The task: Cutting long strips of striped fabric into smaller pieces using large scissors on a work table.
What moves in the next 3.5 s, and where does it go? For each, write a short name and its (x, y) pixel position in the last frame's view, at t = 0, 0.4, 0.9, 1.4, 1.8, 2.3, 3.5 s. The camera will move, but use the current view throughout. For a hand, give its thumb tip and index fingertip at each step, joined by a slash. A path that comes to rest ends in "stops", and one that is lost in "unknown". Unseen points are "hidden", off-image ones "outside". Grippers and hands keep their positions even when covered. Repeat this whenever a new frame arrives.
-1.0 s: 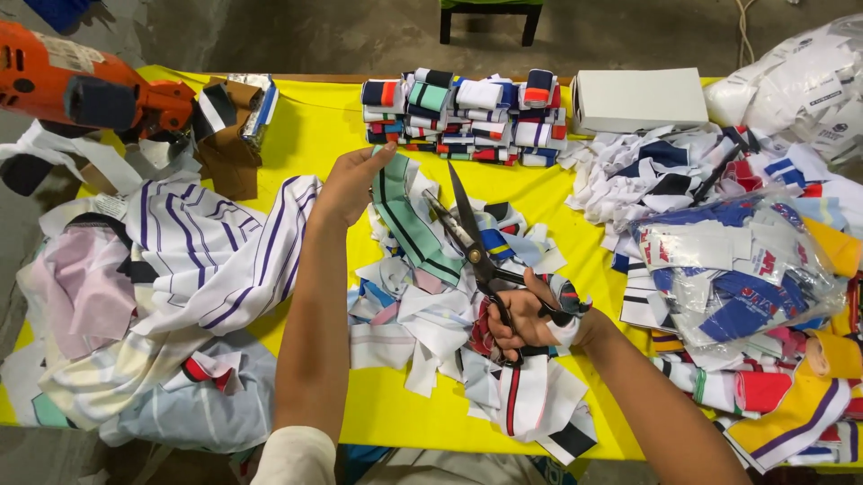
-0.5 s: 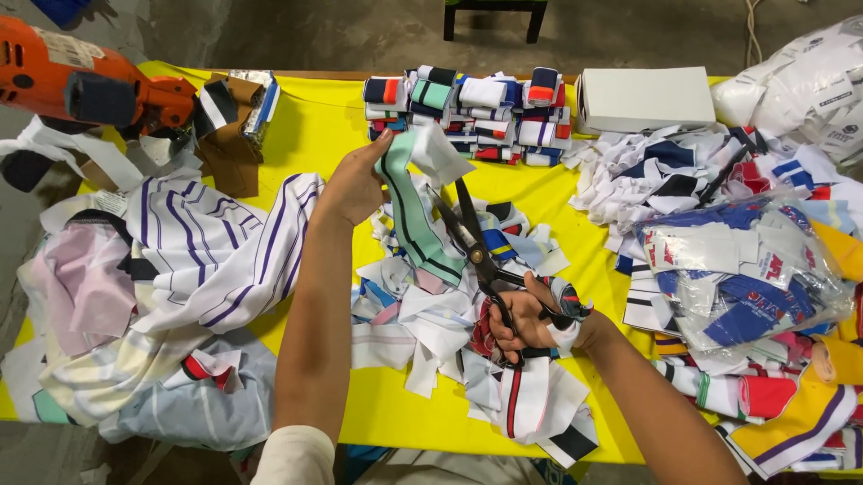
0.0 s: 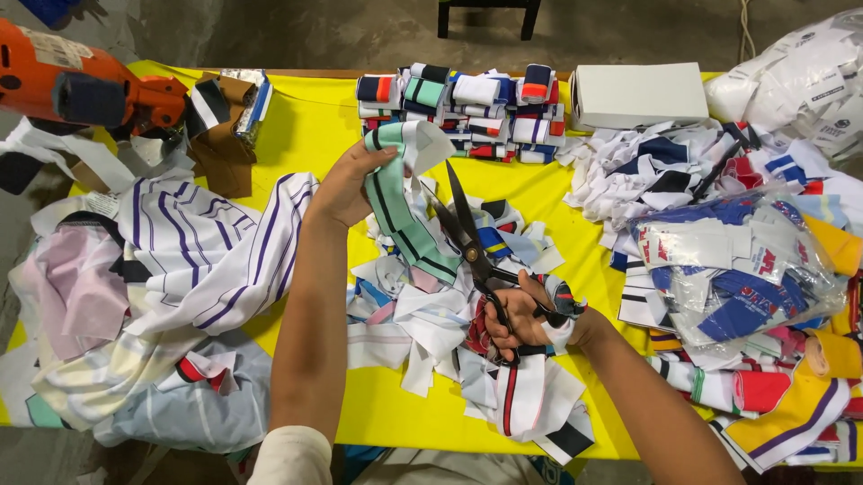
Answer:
mint green striped fabric strip: (399, 202) (392, 188) (379, 183) (360, 167) (371, 158) (378, 142) (391, 142)
large black scissors: (475, 257) (476, 258) (484, 248) (462, 282) (451, 275) (438, 241) (441, 225)
left hand: (392, 148)/(399, 136) (358, 141)/(362, 129) (369, 121)/(359, 102) (344, 103)/(329, 86) (369, 107)/(342, 90) (387, 127)/(326, 82) (370, 128)/(326, 88)
right hand: (520, 267)/(484, 315) (520, 267)/(487, 314) (517, 303)/(477, 316) (501, 375)/(471, 344) (476, 366)/(463, 350) (448, 321)/(429, 291) (442, 307)/(438, 273)

